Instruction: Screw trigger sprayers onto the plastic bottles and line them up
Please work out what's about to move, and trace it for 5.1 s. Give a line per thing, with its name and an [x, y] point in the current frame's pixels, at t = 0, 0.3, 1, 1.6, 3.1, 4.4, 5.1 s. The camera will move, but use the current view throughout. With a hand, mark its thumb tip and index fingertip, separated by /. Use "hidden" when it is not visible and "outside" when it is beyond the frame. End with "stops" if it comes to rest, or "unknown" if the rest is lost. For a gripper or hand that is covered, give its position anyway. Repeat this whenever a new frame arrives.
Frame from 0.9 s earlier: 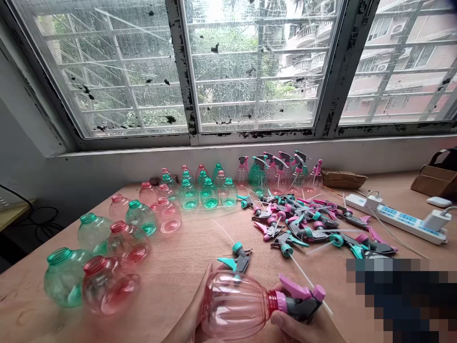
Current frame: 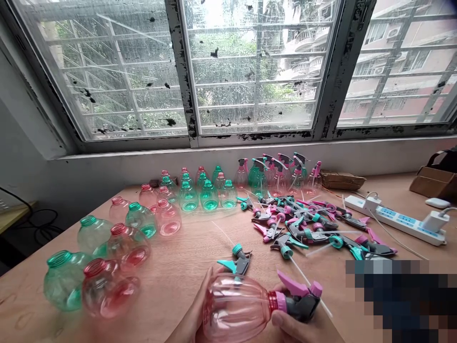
left hand: outside/[212, 267] [222, 332]/[214, 266] [217, 339]/[219, 268] [220, 342]/[215, 265] [220, 342]/[217, 267] [223, 337]/[215, 266] outside/[216, 270]
right hand: [274, 312]/[269, 297] [274, 306]/[271, 299] [274, 306]/[269, 298] [276, 299]/[272, 292] [273, 297]/[272, 294] [276, 303]/[273, 296] [276, 308]/[272, 298]

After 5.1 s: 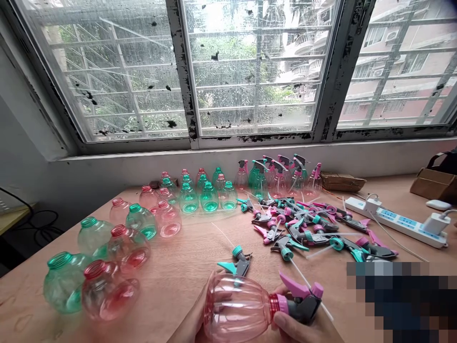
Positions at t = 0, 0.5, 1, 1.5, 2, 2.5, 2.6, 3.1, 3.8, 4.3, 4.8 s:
pink bottle with pink and grey trigger sprayer: [246, 308] [245, 307] [247, 306] [248, 305] [250, 303] [250, 306] [249, 308] [245, 308] [248, 309] [251, 312] [279, 203]
left hand: outside/[217, 272] outside/[217, 272] outside/[218, 271] [215, 341]/[213, 268] [217, 338]/[213, 268] [220, 338]/[214, 270] outside/[213, 268] outside/[217, 270] outside/[216, 271] outside/[223, 286] outside/[223, 272]

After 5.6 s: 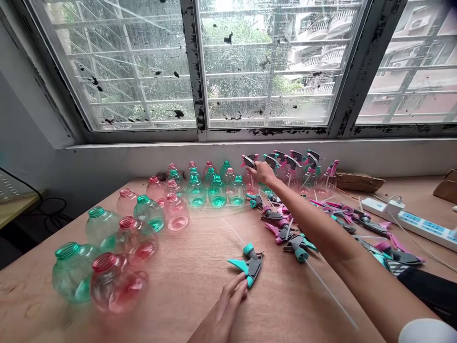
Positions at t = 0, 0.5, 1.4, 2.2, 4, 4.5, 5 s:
round pink plastic bottle: [119, 283] [119, 283] [119, 283] [119, 283] [237, 268] [244, 284] [243, 285]
left hand: [249, 336]/[248, 283] outside/[250, 285] outside/[254, 288] outside/[253, 290] [247, 279]/[234, 236] [250, 305]/[240, 254] [257, 312]/[232, 254]

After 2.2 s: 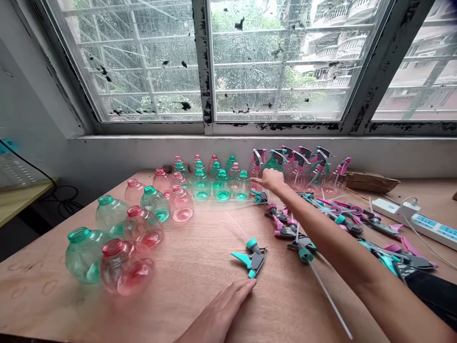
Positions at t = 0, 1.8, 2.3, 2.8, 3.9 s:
round pink plastic bottle: [127, 269] [241, 260] [247, 276] [246, 277] [245, 268]
left hand: outside/[256, 283] [250, 272]/[239, 229] [253, 296]/[245, 247] [259, 303]/[237, 247] [245, 283]/[237, 246]

